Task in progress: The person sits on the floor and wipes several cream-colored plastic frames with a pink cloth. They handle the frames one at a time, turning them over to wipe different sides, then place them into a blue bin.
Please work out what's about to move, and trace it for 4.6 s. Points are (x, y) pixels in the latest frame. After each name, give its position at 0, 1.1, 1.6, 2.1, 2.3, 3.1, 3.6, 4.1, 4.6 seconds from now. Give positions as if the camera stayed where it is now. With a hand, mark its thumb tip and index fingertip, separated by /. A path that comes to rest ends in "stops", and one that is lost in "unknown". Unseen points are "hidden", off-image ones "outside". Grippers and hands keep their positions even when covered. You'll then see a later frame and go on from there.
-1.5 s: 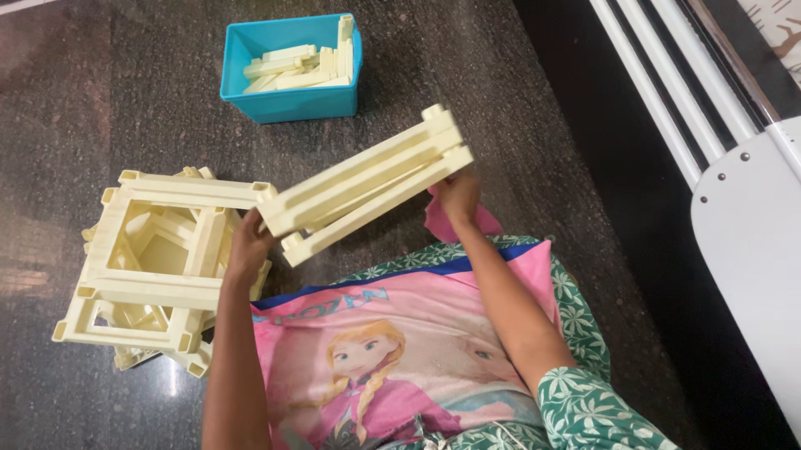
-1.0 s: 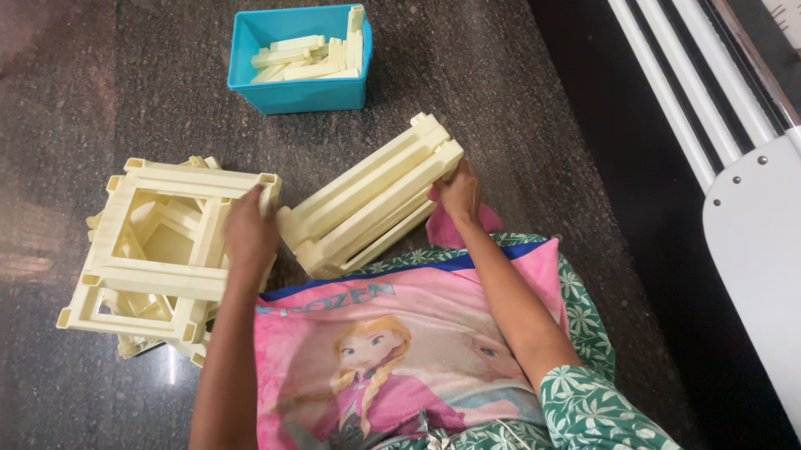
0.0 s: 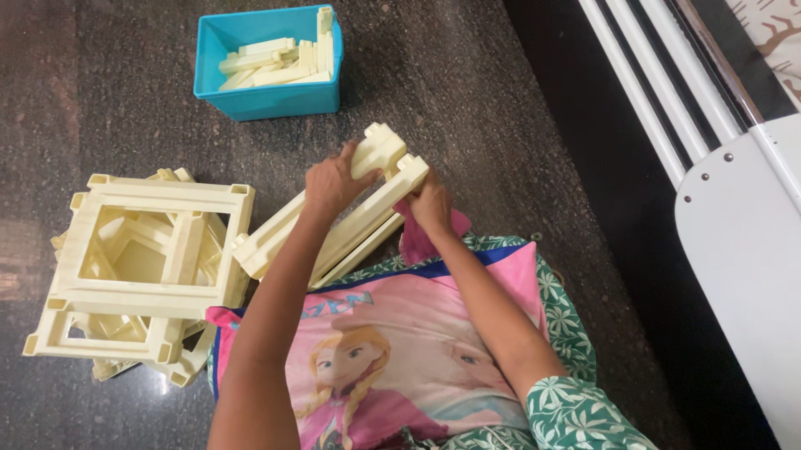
cream plastic frame: (300, 206) (301, 208) (321, 201) (322, 198) (327, 198) (330, 200) (307, 180) (331, 190) (324, 191)
cream plastic frame: (323, 206) (320, 213) (334, 206) (337, 205) (341, 205) (343, 210) (323, 186) (362, 201) (364, 208)
cream plastic frame: (360, 225) (357, 227) (366, 224) (369, 220) (370, 224) (362, 227) (369, 212) (397, 206) (397, 206)
pink cloth: (423, 233) (425, 238) (427, 236) (431, 234) (431, 232) (419, 234) (430, 228) (385, 257) (378, 258)
left hand: (381, 176)/(353, 137) (381, 182)/(351, 144) (358, 176)/(327, 163) (337, 192)/(321, 191) (337, 186)/(324, 190) (338, 195)/(327, 205) (312, 176)/(310, 186) (361, 213)/(334, 207) (328, 195)/(321, 202)
right hand: (401, 191)/(416, 170) (406, 211)/(416, 193) (414, 196)/(425, 182) (417, 196)/(431, 184) (418, 192)/(430, 181) (411, 183)/(432, 164) (406, 181)/(413, 168) (359, 228)/(355, 203) (355, 233)/(348, 200)

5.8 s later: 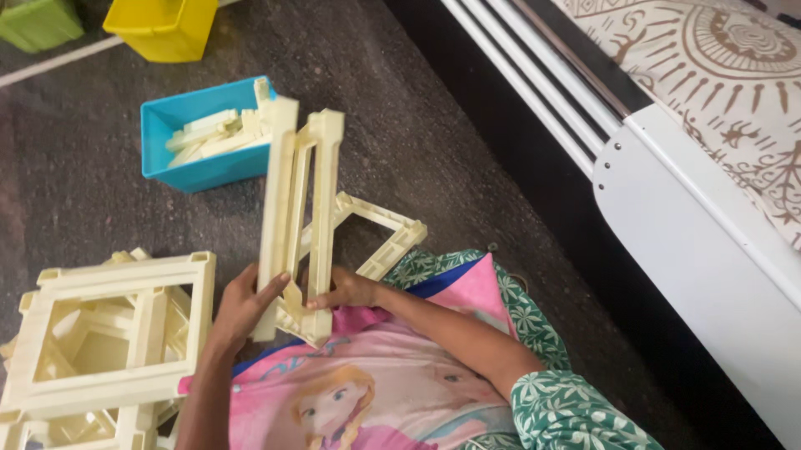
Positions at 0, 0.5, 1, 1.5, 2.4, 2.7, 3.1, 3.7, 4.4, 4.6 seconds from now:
cream plastic frame: (278, 219) (308, 200) (285, 207) (282, 207) (269, 232) (272, 229) (274, 227) (278, 228) (271, 224) (277, 217)
cream plastic frame: (322, 225) (344, 195) (323, 196) (320, 197) (309, 221) (314, 220) (316, 219) (319, 220) (318, 213) (326, 208)
pink cloth: (358, 318) (368, 306) (377, 304) (368, 307) (376, 316) stops
left hand: (287, 278)/(279, 269) (326, 259)/(309, 254) (310, 270)/(303, 261) (307, 274)/(296, 263) (287, 245)/(269, 240) (287, 250)/(272, 252) (286, 249)/(274, 246) (290, 248)/(277, 254) (272, 248)/(265, 257) (279, 252)/(264, 262)
right hand: (312, 307)/(303, 289) (328, 280)/(322, 252) (332, 287)/(323, 249) (325, 293)/(321, 263) (333, 310)/(313, 285) (330, 308)/(312, 278) (332, 304)/(315, 274) (330, 303)/(312, 275) (333, 298)/(319, 280) (338, 283)/(323, 271)

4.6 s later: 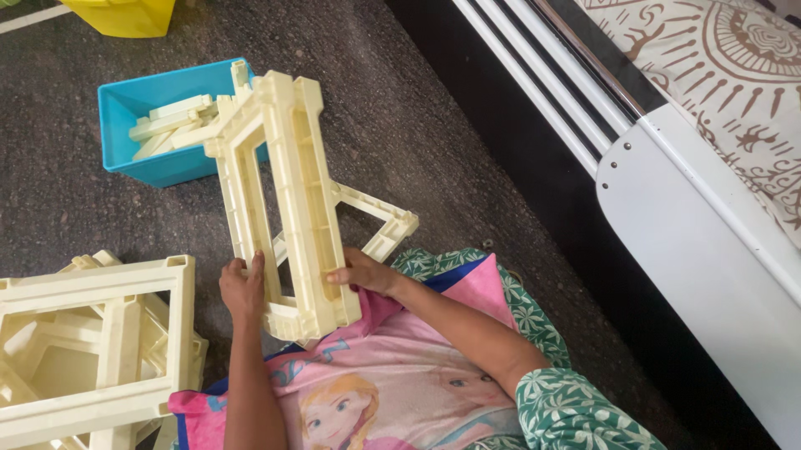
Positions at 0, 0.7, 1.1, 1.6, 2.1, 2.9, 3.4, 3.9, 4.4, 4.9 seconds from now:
cream plastic frame: (259, 210) (272, 208) (258, 197) (249, 185) (193, 200) (253, 191) (303, 173) (274, 178) (184, 203) (141, 266)
cream plastic frame: (313, 200) (322, 196) (307, 187) (277, 173) (235, 197) (272, 194) (325, 179) (315, 188) (323, 198) (310, 188)
pink cloth: (373, 309) (378, 299) (380, 299) (364, 305) (346, 330) (346, 331) (351, 319) (342, 326) (343, 329) (374, 294)
left hand: (264, 248)/(248, 258) (269, 251)/(249, 256) (266, 247)/(247, 251) (266, 248)/(255, 247) (268, 250)/(278, 241) (284, 253)/(278, 242) (304, 253)/(305, 249) (279, 251)/(274, 254) (203, 266)/(203, 268) (133, 299)/(148, 297)
right hand: (331, 279)/(313, 265) (336, 257)/(318, 251) (334, 258)/(318, 238) (322, 276)/(312, 269) (300, 329)/(287, 296) (300, 325)/(295, 296) (309, 290)/(306, 259) (299, 300)/(297, 268) (300, 303)/(308, 276) (330, 293)/(337, 260)

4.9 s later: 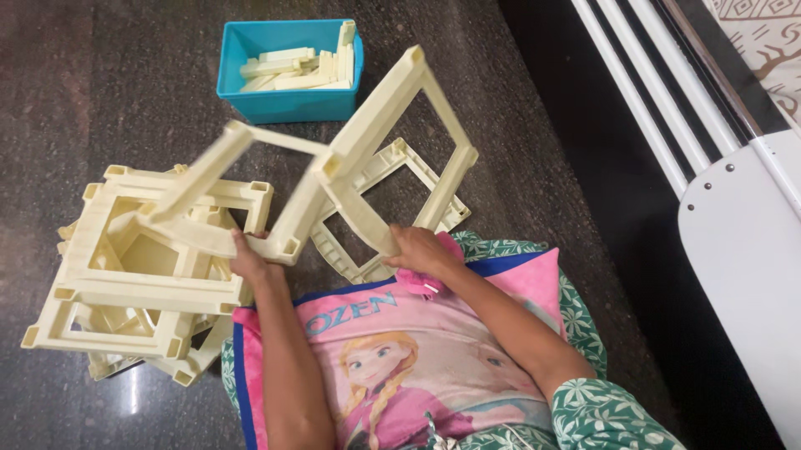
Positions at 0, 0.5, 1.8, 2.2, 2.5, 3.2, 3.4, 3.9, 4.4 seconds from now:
cream plastic frame: (235, 194) (198, 173) (334, 204) (328, 208) (330, 209) (368, 220) (378, 222) (400, 208) (321, 216)
cream plastic frame: (398, 156) (395, 195) (353, 217) stops
pink cloth: (425, 273) (428, 263) (426, 225) (322, 263) (439, 207) (487, 201) (503, 185) (330, 219) (351, 232)
left hand: (223, 220)/(234, 222) (201, 230)/(224, 230) (245, 253)/(295, 251) (239, 252)/(286, 248) (231, 257)/(274, 250) (275, 266)/(309, 267) (289, 264)/(320, 269) (298, 263)/(336, 265) (247, 245)/(278, 249)
right hand: (386, 261)/(397, 233) (390, 251)/(399, 231) (415, 220)/(417, 203) (347, 279)/(334, 264) (443, 195)/(440, 182) (526, 163)/(530, 153) (535, 157)/(545, 140) (351, 237)/(335, 217) (347, 277)/(338, 261)

